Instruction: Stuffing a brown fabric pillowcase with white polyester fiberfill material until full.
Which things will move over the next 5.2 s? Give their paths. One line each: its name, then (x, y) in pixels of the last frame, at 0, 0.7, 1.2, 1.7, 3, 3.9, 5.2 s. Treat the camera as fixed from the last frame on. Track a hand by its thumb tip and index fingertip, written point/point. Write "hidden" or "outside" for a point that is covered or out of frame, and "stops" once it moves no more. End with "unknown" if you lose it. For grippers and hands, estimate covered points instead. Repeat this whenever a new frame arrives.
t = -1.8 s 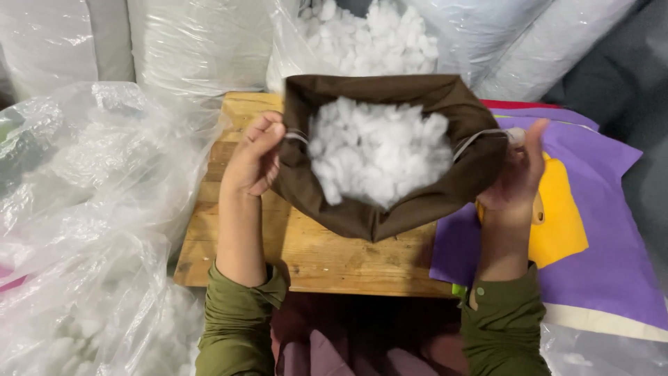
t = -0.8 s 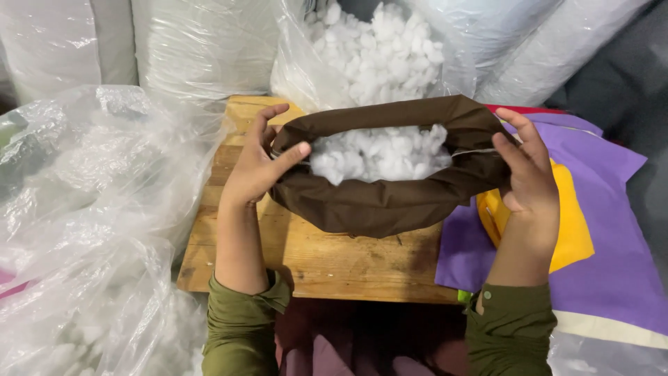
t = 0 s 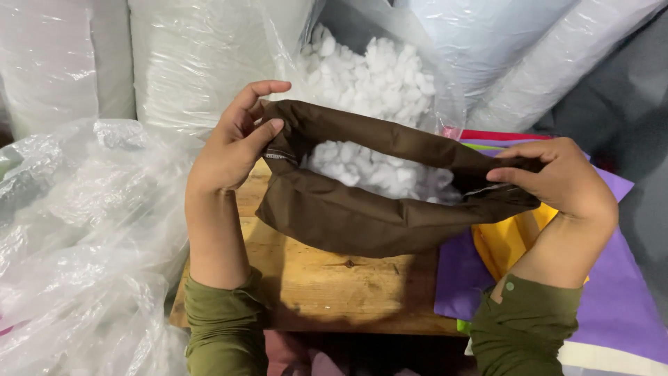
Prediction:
brown fabric pillowcase: (384, 182) (370, 181) (363, 190) (360, 178) (362, 197) (362, 182) (352, 183)
left hand: (279, 120)/(288, 88) (283, 148)/(283, 115) (261, 121)/(269, 104) (356, 228)/(359, 181) (296, 149)/(305, 145) (289, 188)/(268, 141) (368, 246)/(371, 238)
right hand: (489, 172)/(489, 165) (489, 126)/(485, 135) (474, 143)/(455, 126) (399, 211)/(391, 180) (429, 140)/(414, 146) (436, 174)/(452, 133) (384, 144)/(367, 137)

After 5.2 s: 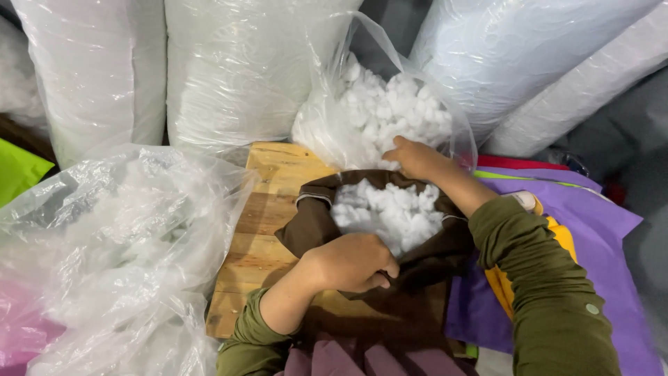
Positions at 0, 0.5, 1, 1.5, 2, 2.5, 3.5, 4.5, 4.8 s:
handful of white fiberfill: hidden (456, 102) (354, 201) (367, 208) (316, 186) (337, 196) (351, 199) (332, 187) (366, 200)
left hand: (389, 282)/(391, 273) (391, 221)/(385, 168) (400, 210)/(389, 147) (365, 185)/(378, 168) (346, 179)/(354, 162) (365, 190)/(367, 167) (361, 185)/(384, 178) (340, 171)/(360, 164) (370, 180)/(387, 172)
right hand: (402, 168)/(386, 160) (459, 117)/(440, 105) (383, 201)/(354, 191) (388, 224)/(399, 200) (396, 215)/(384, 204) (383, 239)/(375, 234) (433, 201)/(436, 185) (374, 263)/(374, 264) (389, 224)/(394, 207)

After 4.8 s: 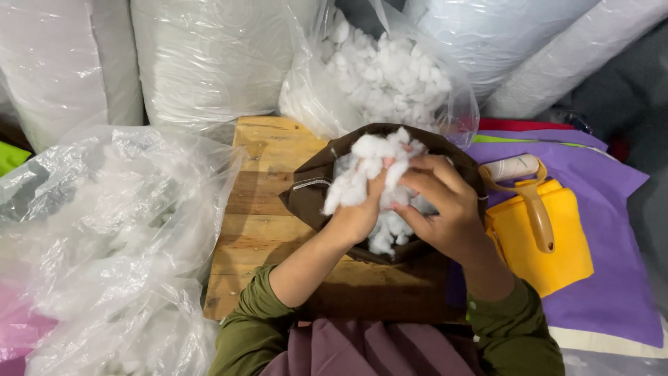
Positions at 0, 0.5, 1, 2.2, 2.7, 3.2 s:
handful of white fiberfill: (365, 169) (313, 151) (348, 175) (367, 187) (358, 185) (388, 207)
left hand: (369, 147)/(387, 137) (335, 134)/(352, 123) (347, 154)/(366, 131) (383, 181)/(406, 142) (377, 177)/(395, 135) (410, 195)/(419, 149)
right hand: (391, 194)/(396, 176) (412, 214)/(406, 221) (372, 224)/(372, 226) (444, 183)/(431, 179) (434, 171)/(435, 149) (384, 210)/(387, 183)

